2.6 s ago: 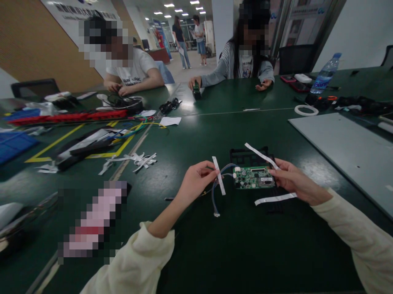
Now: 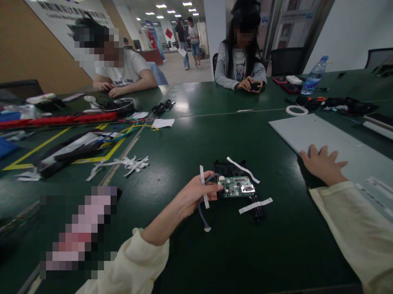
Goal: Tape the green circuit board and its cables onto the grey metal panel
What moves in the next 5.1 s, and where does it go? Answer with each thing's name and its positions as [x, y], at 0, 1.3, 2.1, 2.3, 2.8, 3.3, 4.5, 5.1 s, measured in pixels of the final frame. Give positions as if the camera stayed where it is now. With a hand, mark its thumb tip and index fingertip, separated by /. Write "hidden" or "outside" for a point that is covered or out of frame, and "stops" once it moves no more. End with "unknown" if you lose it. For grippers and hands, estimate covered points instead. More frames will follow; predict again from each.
green circuit board on black bracket with cables: [237, 186] [229, 174] [245, 176] [245, 176] [247, 177] [248, 178] [243, 182] [243, 183]
grey metal panel: [341, 159] [260, 190] [243, 193] stops
white tape strip: [255, 205] [252, 192] [269, 191] [269, 191] [271, 193] [271, 194] [264, 199] [262, 200]
white tape strip: [204, 186] [193, 179] [211, 178] [211, 179] [204, 176] stops
white tape strip: [243, 169] [237, 155] [254, 159] [254, 160] [256, 159] [256, 163] [252, 166] [251, 167]
left hand: [224, 187]/[220, 178] [213, 178]/[210, 167] [222, 179]/[207, 155] [219, 175]/[204, 153] [234, 203]/[233, 172] [233, 203]/[233, 173] [227, 199]/[229, 175] [224, 197]/[233, 178]
right hand: [303, 154]/[311, 147] [258, 216]/[245, 201] [273, 169]/[269, 158] [271, 170]/[269, 158] [275, 169]/[270, 158] [272, 171]/[273, 157] [272, 178]/[267, 164] [272, 178]/[267, 164]

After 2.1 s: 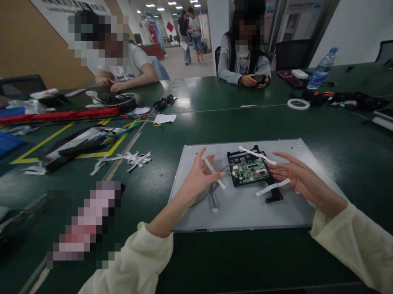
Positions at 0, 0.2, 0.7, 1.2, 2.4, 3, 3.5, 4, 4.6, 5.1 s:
green circuit board on black bracket with cables: [249, 171] [249, 172] [251, 173] [251, 174] [247, 178] [246, 179] [245, 179] [251, 178] stops
white tape strip: [273, 187] [273, 188] [274, 189] [274, 190] [267, 195] stops
white tape strip: [257, 154] [257, 156] [260, 155] [260, 158] [256, 162] [255, 163] [253, 163] [255, 163] [259, 164] [259, 163]
left hand: [225, 175]/[210, 150] [222, 171]/[206, 149] [237, 198]/[236, 167] [236, 198]/[236, 169] [230, 195]/[232, 171] [227, 193]/[236, 174] [226, 193]/[235, 173] [234, 177]/[242, 163] [243, 164]/[249, 158] [245, 164]/[249, 160]
right hand: [277, 165]/[274, 154] [275, 166]/[273, 154] [279, 165]/[274, 154] [276, 167]/[277, 152] [276, 174]/[271, 160] [276, 174]/[271, 160] [275, 175]/[270, 160] [278, 172]/[271, 161] [273, 172]/[266, 171] [275, 173]/[268, 172]

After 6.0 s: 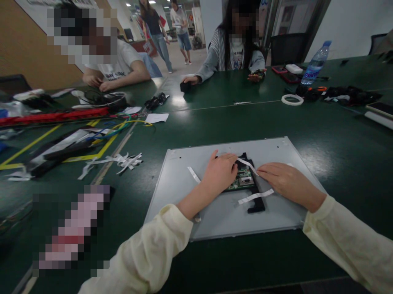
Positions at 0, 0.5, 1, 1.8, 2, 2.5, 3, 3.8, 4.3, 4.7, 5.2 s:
white tape strip: [256, 196] [256, 196] [256, 196] [257, 192] [257, 187] [265, 183] [261, 191] [259, 194] [258, 194] [258, 195] [266, 195]
left hand: [236, 165]/[240, 160] [236, 165]/[240, 158] [235, 166]/[239, 158] [234, 166]/[238, 155] [239, 161]/[243, 153] [264, 193]/[265, 203] [257, 194]/[256, 200] [252, 201]/[249, 200] [246, 198]/[247, 199] [242, 200]/[243, 201] [235, 205]/[236, 210]
right hand: [268, 177]/[257, 175] [270, 178]/[259, 177] [274, 175]/[264, 179] [270, 184]/[265, 180] [271, 180]/[266, 176] [271, 180]/[263, 176] [267, 188]/[274, 199] [264, 190]/[272, 196] [264, 192]/[272, 196] [268, 189]/[277, 192] [274, 183]/[283, 187]

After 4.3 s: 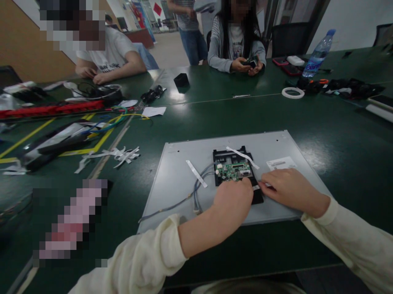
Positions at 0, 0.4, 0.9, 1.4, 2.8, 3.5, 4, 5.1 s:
white tape strip: [196, 174] [196, 174] [196, 174] [196, 174] [192, 175] [193, 173] [205, 176] [204, 178]
left hand: [244, 190]/[245, 192] [240, 192]/[241, 194] [233, 197]/[234, 203] [185, 155]/[180, 155] [188, 174]/[189, 173] [193, 167]/[190, 168] [208, 172]/[203, 173] [199, 164]/[193, 173]
right hand: [262, 184]/[269, 189] [265, 182]/[275, 184] [271, 176]/[281, 180] [268, 179]/[278, 184] [222, 203]/[218, 201] [222, 203]/[218, 201] [220, 202]/[207, 201] [215, 198]/[208, 196]

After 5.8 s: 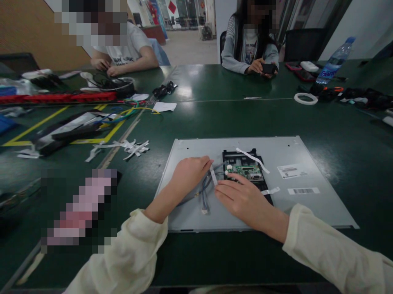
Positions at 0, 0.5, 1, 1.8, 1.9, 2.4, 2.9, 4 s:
green circuit board on black bracket with cables: [243, 170] [243, 170] [243, 170] [243, 170] [243, 170] [243, 170] [259, 165] [348, 151]
grey metal panel: [248, 184] [248, 184] [248, 184] [248, 184] [248, 184] [248, 184] [269, 176] [355, 165]
white tape strip: [269, 191] [269, 191] [269, 191] [269, 191] [269, 191] [269, 191] [283, 187] hidden
white tape strip: [213, 175] [214, 176] [214, 178] [214, 177] [213, 177] [214, 176] [227, 157] hidden
white tape strip: [253, 158] [253, 158] [253, 158] [253, 158] [253, 158] [253, 158] [267, 152] [346, 137]
left hand: [211, 162]/[204, 167] [214, 164]/[205, 164] [208, 160]/[200, 162] [217, 173]/[204, 166] [216, 174]/[204, 165] [206, 154]/[201, 162] [188, 140]/[191, 150] [193, 145]/[194, 154]
right hand: [222, 196]/[216, 195] [221, 200]/[215, 197] [219, 216]/[219, 218] [219, 217]/[215, 212] [220, 217]/[215, 212] [223, 247]/[208, 229] [225, 205]/[215, 184] [294, 141]/[296, 134]

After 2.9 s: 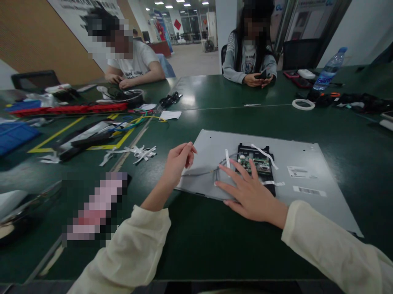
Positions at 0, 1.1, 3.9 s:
green circuit board on black bracket with cables: [256, 165] [341, 152] [355, 142]
grey metal panel: [265, 176] [349, 165] [344, 143]
white tape strip: [265, 154] [343, 139] hidden
left hand: [193, 144]/[195, 153] [197, 149]/[198, 157] [211, 161]/[209, 171]
right hand: [226, 203]/[217, 184] [291, 144]/[294, 137] unknown

